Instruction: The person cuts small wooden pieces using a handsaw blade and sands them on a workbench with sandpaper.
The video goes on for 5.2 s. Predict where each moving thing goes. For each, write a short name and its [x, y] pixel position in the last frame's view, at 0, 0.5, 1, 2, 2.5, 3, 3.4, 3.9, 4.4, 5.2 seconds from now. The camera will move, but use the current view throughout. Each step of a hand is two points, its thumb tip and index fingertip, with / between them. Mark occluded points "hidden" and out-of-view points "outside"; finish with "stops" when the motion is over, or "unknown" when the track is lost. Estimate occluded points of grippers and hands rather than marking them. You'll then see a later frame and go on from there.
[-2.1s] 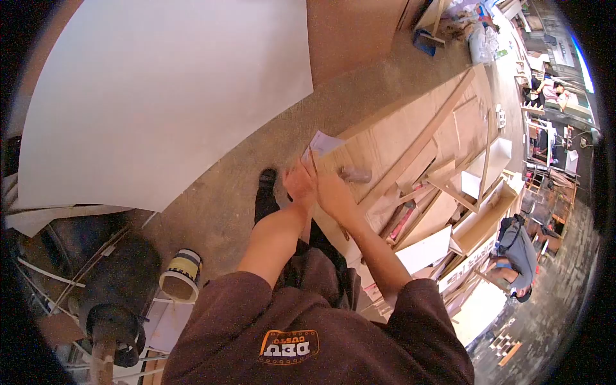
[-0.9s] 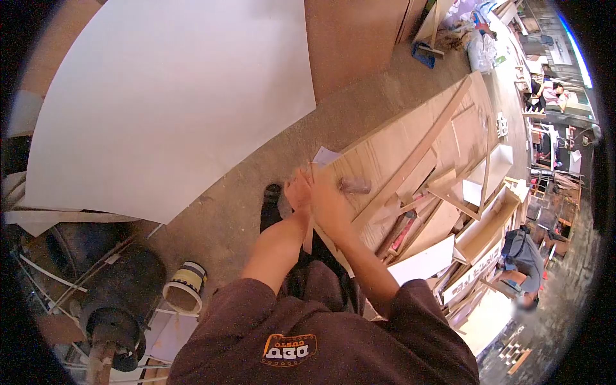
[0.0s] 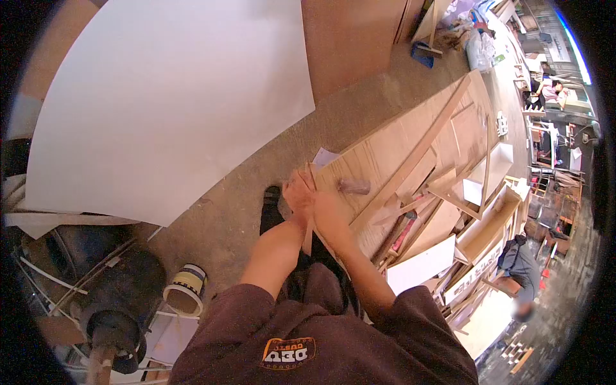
right hand: [312, 197]/[311, 187] [301, 194]/[301, 187] [311, 190]/[307, 167] [313, 185]/[311, 163] [311, 188]/[313, 170] [312, 182]/[313, 167] [315, 184]/[316, 168] [311, 181]/[313, 172] [314, 178]/[318, 166] [318, 184]/[321, 173]

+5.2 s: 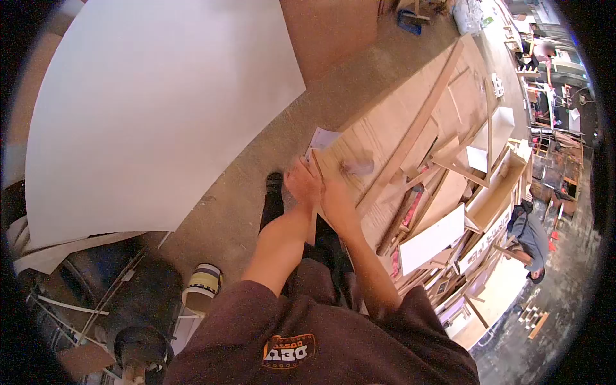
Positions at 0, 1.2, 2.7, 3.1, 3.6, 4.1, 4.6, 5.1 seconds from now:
long narrow wooden strip: [312, 223] [304, 210] [497, 297] [499, 290] [493, 287] [488, 287] [489, 288] [492, 301]
red hacksaw blade: [320, 171] [373, 205] [520, 288] [528, 275] [530, 271] [531, 284] [529, 279] [530, 267]
left hand: [310, 163]/[305, 165] [318, 165]/[311, 162] [523, 288]/[523, 278] [529, 276]/[525, 267] [519, 275]/[516, 266] [515, 276]/[508, 267] [516, 277]/[509, 268] [524, 283]/[525, 278]
right hand: [319, 170]/[320, 159] [370, 197]/[371, 191] [520, 287]/[522, 275] [519, 283]/[522, 273] [507, 291]/[509, 283] [513, 305]/[502, 293] [512, 299]/[499, 292] [512, 286]/[504, 274]

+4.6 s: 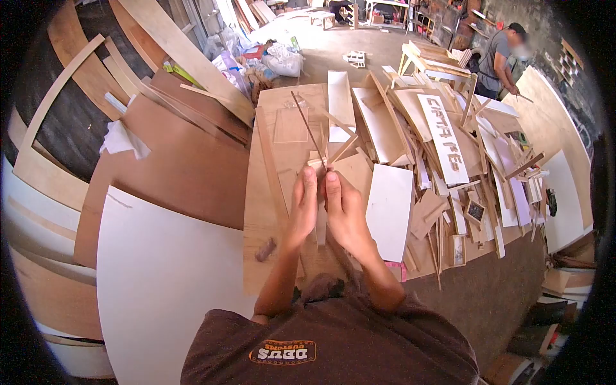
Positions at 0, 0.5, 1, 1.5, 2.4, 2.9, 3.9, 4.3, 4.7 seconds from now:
long narrow wooden strip: [320, 205] [311, 212] [313, 207] [308, 207] [310, 226] [321, 229] [299, 186] [307, 196] [306, 207]
red hacksaw blade: [315, 144] [307, 142] [315, 167] [320, 196] [309, 155] [318, 144] [329, 209] [322, 160] [305, 136]
left hand: [305, 169]/[325, 167] [309, 156]/[306, 155] [305, 152]/[304, 152] [298, 149]/[298, 151] [307, 170]/[307, 170] [318, 165]/[317, 164] [284, 141]/[282, 140] [297, 148]/[299, 142] [302, 160]/[298, 148]
right hand: [334, 174]/[326, 193] [318, 174]/[312, 182] [318, 196]/[319, 188] [335, 218]/[330, 229] [321, 188]/[312, 196] [331, 179]/[322, 187] [334, 230]/[336, 235] [332, 184]/[324, 199] [314, 161]/[305, 177]

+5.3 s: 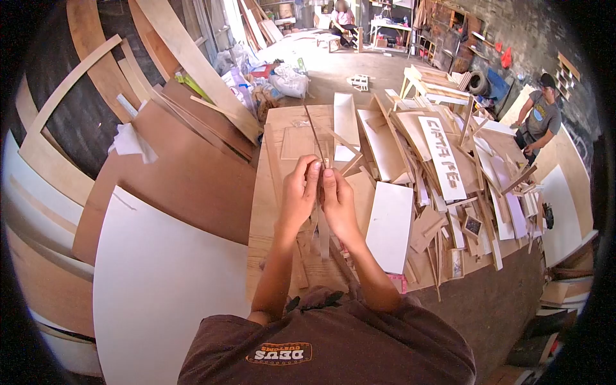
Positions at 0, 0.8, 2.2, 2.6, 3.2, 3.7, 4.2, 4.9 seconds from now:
long narrow wooden strip: [321, 214] [325, 218] [320, 221] [320, 239] [328, 246] [328, 220] [307, 212] [273, 211]
red hacksaw blade: [319, 144] [324, 148] [332, 182] [319, 160] [331, 155] [338, 195] [338, 198] [331, 176]
left hand: [318, 164]/[317, 161] [324, 169]/[321, 163] [315, 173]/[312, 168] [323, 182]/[318, 178] [339, 187]/[334, 184] [326, 164]/[322, 162] [300, 161]/[295, 167] [248, 169]/[263, 177]
right hand: [327, 172]/[318, 179] [335, 177]/[328, 185] [344, 208]/[339, 217] [329, 193]/[332, 197] [337, 201]/[342, 196] [342, 220]/[346, 222] [344, 220]/[347, 226] [335, 200]/[329, 211]

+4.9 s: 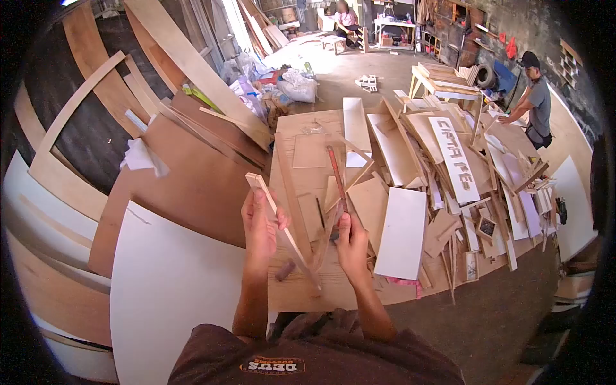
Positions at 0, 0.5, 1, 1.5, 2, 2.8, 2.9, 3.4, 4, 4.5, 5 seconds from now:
long narrow wooden strip: [284, 231] [226, 259] [261, 274] [322, 277] [339, 297] [334, 312] [335, 312] [334, 311] [339, 313] stops
red hacksaw blade: [341, 191] [252, 237] [299, 275] [380, 291] [339, 321] [349, 319] [349, 320] [329, 321] [336, 316] hidden hidden
left hand: [256, 191]/[272, 197] [197, 208]/[209, 226] [261, 244]/[279, 229] [336, 276]/[345, 267] [352, 300]/[353, 297] [342, 310]/[343, 307] [341, 311]/[341, 307] [337, 313]/[342, 307] [338, 311]/[342, 307] [340, 314]/[343, 307] [337, 318]/[341, 306]
right hand: [345, 215]/[341, 225] [238, 265]/[250, 266] [272, 281]/[281, 289] [364, 278]/[370, 286] [332, 319]/[342, 318] [343, 322]/[347, 319] [344, 321]/[348, 319] [349, 306]/[353, 311] [352, 311]/[357, 308] [354, 310]/[354, 310] [351, 311]/[347, 310]

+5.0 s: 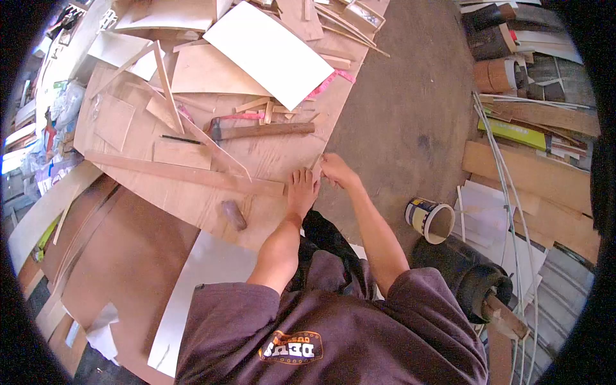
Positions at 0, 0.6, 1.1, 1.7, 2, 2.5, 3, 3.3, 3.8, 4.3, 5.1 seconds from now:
long narrow wooden strip: [316, 175] [314, 175] [315, 174] [316, 173] [317, 172] [314, 179] [314, 172] [317, 195] [253, 312] [200, 340] [189, 314]
red hacksaw blade: hidden hidden [322, 166] [323, 165] [326, 167] [338, 163] [352, 158] [369, 181] [299, 263] [187, 352] [194, 287]
left hand: [320, 181]/[307, 169] [317, 181]/[307, 171] [317, 182]/[309, 171] [317, 182]/[310, 172] [316, 181]/[310, 172] [316, 180]/[309, 172] [315, 182]/[309, 172] [320, 197]/[318, 192] [247, 306]/[270, 286] [172, 336]/[211, 319] [141, 308]/[143, 264]
right hand: [322, 163]/[318, 166] [320, 165]/[317, 172] [318, 174]/[320, 164] [321, 177]/[318, 169] [324, 182]/[323, 172] [317, 174]/[314, 166] [354, 176]/[354, 166] [366, 191]/[362, 180] [272, 301]/[257, 271] [178, 353]/[170, 317] [174, 299]/[165, 277]

